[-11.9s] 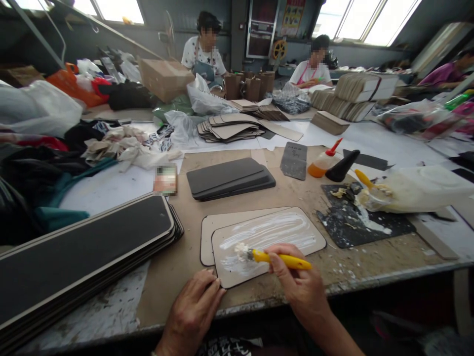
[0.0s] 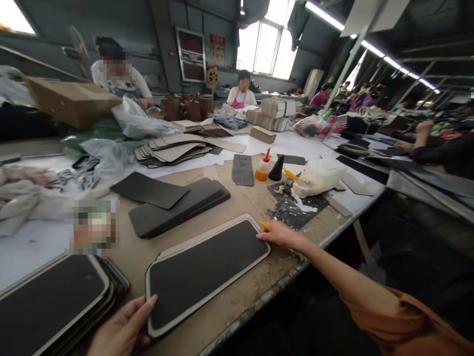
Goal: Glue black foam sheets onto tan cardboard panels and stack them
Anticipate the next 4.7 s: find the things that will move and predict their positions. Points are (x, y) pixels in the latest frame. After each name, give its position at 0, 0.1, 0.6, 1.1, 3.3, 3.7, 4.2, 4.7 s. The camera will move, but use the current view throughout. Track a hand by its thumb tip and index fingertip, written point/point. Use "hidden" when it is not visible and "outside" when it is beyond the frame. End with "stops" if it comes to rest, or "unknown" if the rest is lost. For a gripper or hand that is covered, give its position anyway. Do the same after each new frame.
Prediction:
yellow-handled glue brush: (268, 229) (267, 228) (266, 227) (267, 228) (265, 225) (268, 225) (294, 253) (290, 251)
tan cardboard panel: (211, 270) (211, 268) (216, 262) (213, 267) (242, 227) (243, 233) (229, 298) (232, 287)
black foam sheet: (211, 269) (211, 267) (216, 261) (213, 266) (246, 231) (246, 235) (229, 297) (233, 285)
right hand: (258, 236)/(265, 238) (258, 236)/(266, 238) (257, 235)/(266, 238) (258, 237)/(265, 238) (261, 237)/(265, 236) (265, 239)/(268, 239) (276, 259)/(286, 262) (273, 259)/(287, 264)

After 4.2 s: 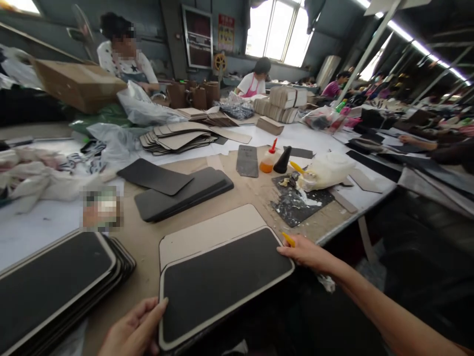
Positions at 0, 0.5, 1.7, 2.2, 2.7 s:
yellow-handled glue brush: (295, 245) (291, 242) (290, 244) (293, 243) (264, 199)
tan cardboard panel: (228, 283) (233, 273) (225, 286) (255, 243) (159, 264)
black foam sheet: (228, 282) (233, 271) (225, 285) (259, 244) (159, 262)
left hand: (172, 298)/(169, 310) (170, 293)/(160, 315) (172, 293)/(167, 316) unknown
right hand: (276, 250)/(286, 253) (274, 250)/(287, 255) (279, 253)/(283, 256) (287, 254)/(288, 252) (235, 211)/(251, 214)

